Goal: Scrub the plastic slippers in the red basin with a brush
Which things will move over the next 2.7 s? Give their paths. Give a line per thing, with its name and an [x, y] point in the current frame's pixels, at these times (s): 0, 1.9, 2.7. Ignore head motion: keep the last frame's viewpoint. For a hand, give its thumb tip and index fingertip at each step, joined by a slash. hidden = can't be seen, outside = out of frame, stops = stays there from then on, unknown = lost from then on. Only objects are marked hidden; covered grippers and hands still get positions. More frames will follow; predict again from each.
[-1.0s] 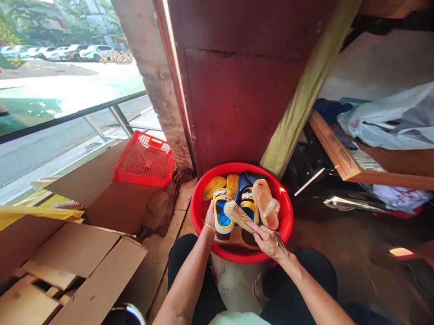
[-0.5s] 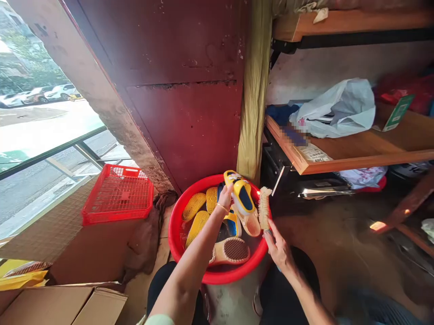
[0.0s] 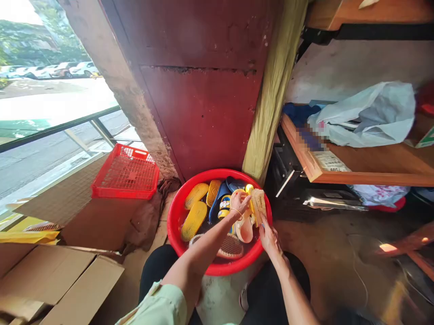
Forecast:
scrub brush: [258, 206] [204, 210] [204, 222]
yellow slipper with blue insole: [250, 195] [244, 204] [244, 204]
beige slipper with brown tread: [225, 246] [209, 201] hidden
left hand: [250, 195]/[247, 195] [206, 222]/[198, 210] unknown
right hand: [263, 226]/[261, 212] [219, 222]/[213, 212] [214, 241]/[211, 227]

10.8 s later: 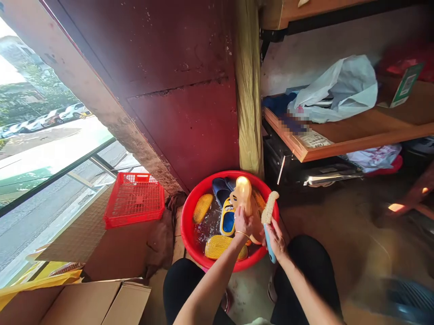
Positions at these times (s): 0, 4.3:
scrub brush: [269, 209] [212, 220]
beige slipper with brown tread: [243, 198] [232, 204]
yellow clog with green decoration: [224, 247] [211, 229]
left hand: [252, 218]/[245, 204] [199, 214]/[208, 214]
right hand: [267, 225]/[267, 217] [225, 241]/[217, 229]

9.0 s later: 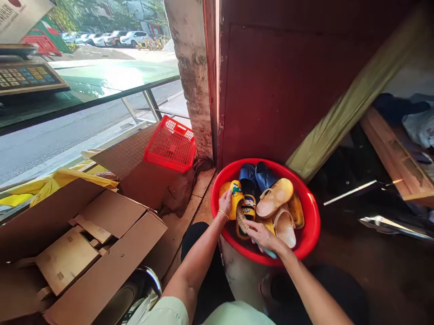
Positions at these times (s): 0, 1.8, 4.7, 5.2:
scrub brush: [245, 223] [251, 204] [260, 193] [263, 190]
yellow clog with green decoration: [235, 199] [235, 193] [303, 216] [303, 216]
yellow clog: [224, 190] hidden [251, 200] [252, 203]
left hand: [233, 190]/[235, 191] [226, 186]/[239, 191] [252, 196]/[251, 189] [251, 196]/[251, 195]
right hand: [248, 230]/[243, 221] [263, 228]/[258, 216] [269, 217]/[266, 202] [272, 213]/[269, 201]

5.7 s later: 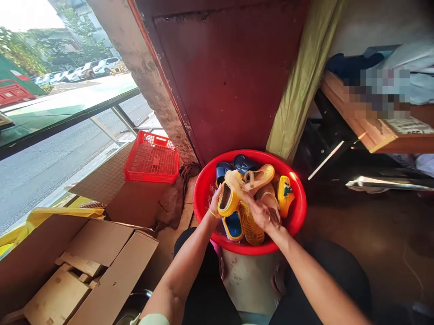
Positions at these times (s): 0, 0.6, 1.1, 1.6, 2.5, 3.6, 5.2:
scrub brush: [236, 185] [249, 176] [235, 201] [241, 204] [240, 211] [234, 202] [297, 166]
yellow slipper with blue insole: [233, 225] [233, 225] [233, 225] [233, 225] [233, 225] [233, 225] [226, 216]
yellow clog: [229, 196] [235, 199] [234, 194] [233, 190] [227, 187] [217, 184] [276, 184]
left hand: [221, 184]/[235, 188] [232, 192]/[238, 192] unknown
right hand: [253, 207]/[245, 195] [258, 199]/[254, 187] [251, 221]/[243, 209] [243, 207]/[239, 199] [250, 222]/[242, 212] [254, 221]/[244, 209] [282, 189]/[295, 177]

